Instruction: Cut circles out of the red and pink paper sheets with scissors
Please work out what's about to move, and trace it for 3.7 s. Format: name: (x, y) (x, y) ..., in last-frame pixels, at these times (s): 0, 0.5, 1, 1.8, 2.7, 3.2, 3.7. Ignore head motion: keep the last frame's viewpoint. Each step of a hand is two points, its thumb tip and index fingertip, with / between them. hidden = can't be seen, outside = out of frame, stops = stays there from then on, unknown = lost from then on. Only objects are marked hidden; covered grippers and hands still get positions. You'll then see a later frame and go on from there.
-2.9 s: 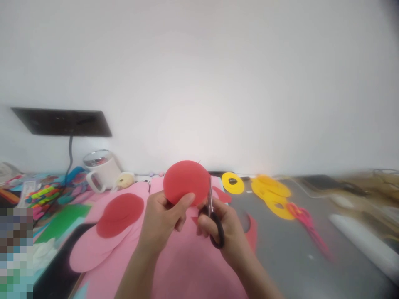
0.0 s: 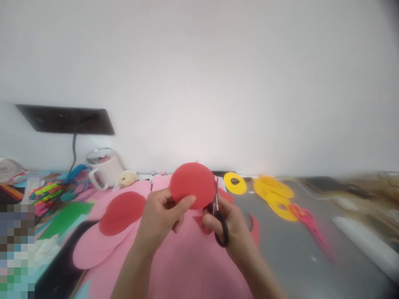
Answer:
red paper circle: (193, 185) (192, 185) (143, 180) (138, 195) stops
black-handled scissors: (218, 214) (217, 214) (192, 244) (194, 266) stops
red paper scraps: (226, 199) (226, 199) (226, 199) (205, 207) (203, 218) (203, 202) (203, 187)
left hand: (194, 196)/(183, 214) (192, 194)/(183, 212) (152, 186)/(151, 189) (190, 209)/(201, 192) (206, 195)/(214, 195) (210, 194)/(188, 171) (231, 213)/(203, 177)
right hand: (198, 217)/(204, 213) (200, 217)/(204, 214) (184, 267)/(183, 240) (219, 235)/(207, 215) (199, 186)/(196, 180) unknown

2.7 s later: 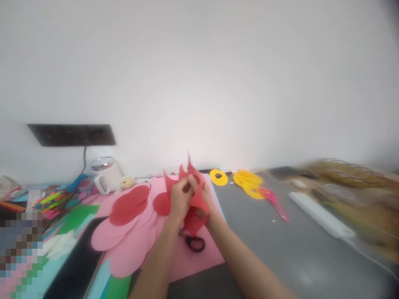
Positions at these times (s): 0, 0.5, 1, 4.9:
red paper scraps: (192, 196) (192, 186) (191, 177) hidden
left hand: (194, 183)/(200, 183) (197, 181)/(180, 168) (210, 190)/(191, 171) (171, 216)/(172, 205)

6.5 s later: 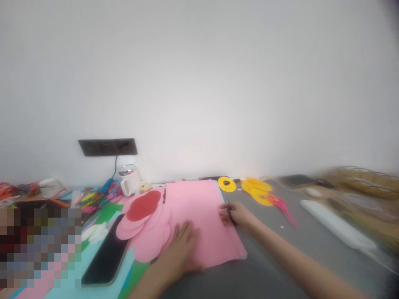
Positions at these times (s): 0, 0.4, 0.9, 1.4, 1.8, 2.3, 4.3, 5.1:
black-handled scissors: hidden (224, 206) (234, 204) (278, 171) (248, 182) hidden (223, 240) (212, 185)
pink paper sheet: hidden (198, 213) (204, 210) (250, 138) (218, 162) hidden (184, 168) (171, 159)
pink paper sheet: hidden hidden hidden (204, 218) (198, 213) (195, 217) (202, 223) (202, 223)
left hand: (203, 273)/(199, 231) (206, 286)/(199, 230) (205, 279)/(204, 237) (201, 267)/(201, 231) (191, 247)/(204, 230) (199, 256)/(211, 233) (186, 171)/(184, 168) (190, 174)/(186, 173)

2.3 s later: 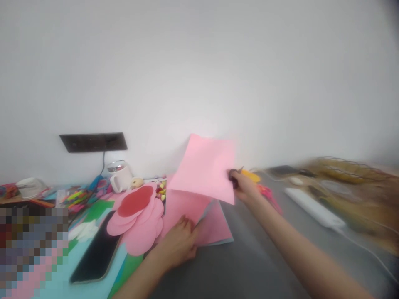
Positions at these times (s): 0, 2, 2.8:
black-handled scissors: hidden (214, 230) (204, 179)
pink paper sheet: hidden (174, 162) (162, 154)
pink paper sheet: (187, 209) (194, 215) (194, 215)
left hand: (191, 246)/(202, 224) (176, 164)/(174, 161) (181, 168)/(178, 168)

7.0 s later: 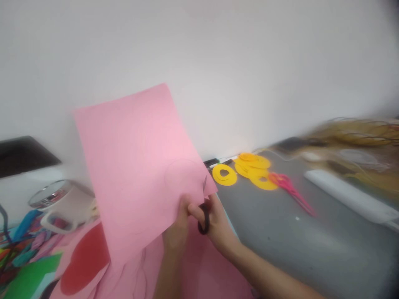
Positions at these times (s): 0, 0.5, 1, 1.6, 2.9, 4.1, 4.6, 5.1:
left hand: (185, 193)/(181, 196) (184, 194)/(187, 209) unknown
right hand: (190, 208)/(209, 208) (189, 208)/(203, 205) (187, 207)/(202, 208) (182, 210)/(205, 209) (185, 211)/(205, 212) (182, 214)/(199, 194) (183, 214)/(200, 201) (183, 212)/(197, 199)

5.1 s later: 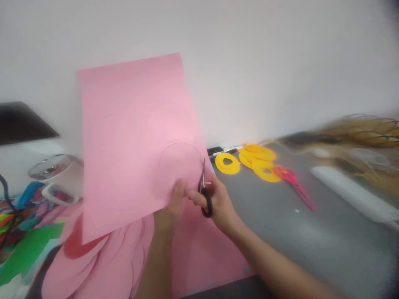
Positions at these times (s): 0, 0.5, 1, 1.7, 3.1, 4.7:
pink paper sheet: (138, 141) (138, 141) (127, 134) (134, 137) (132, 143) (139, 135)
left hand: (182, 179)/(177, 174) (182, 181)/(183, 181) (181, 183)/(170, 167) (178, 182)/(168, 166) (176, 183)/(166, 166) (174, 182)/(162, 164)
right hand: (184, 193)/(198, 182) (183, 196)/(198, 183) (184, 198)/(201, 185) (184, 197)/(194, 180) (181, 199)/(194, 184) (182, 205)/(194, 179)

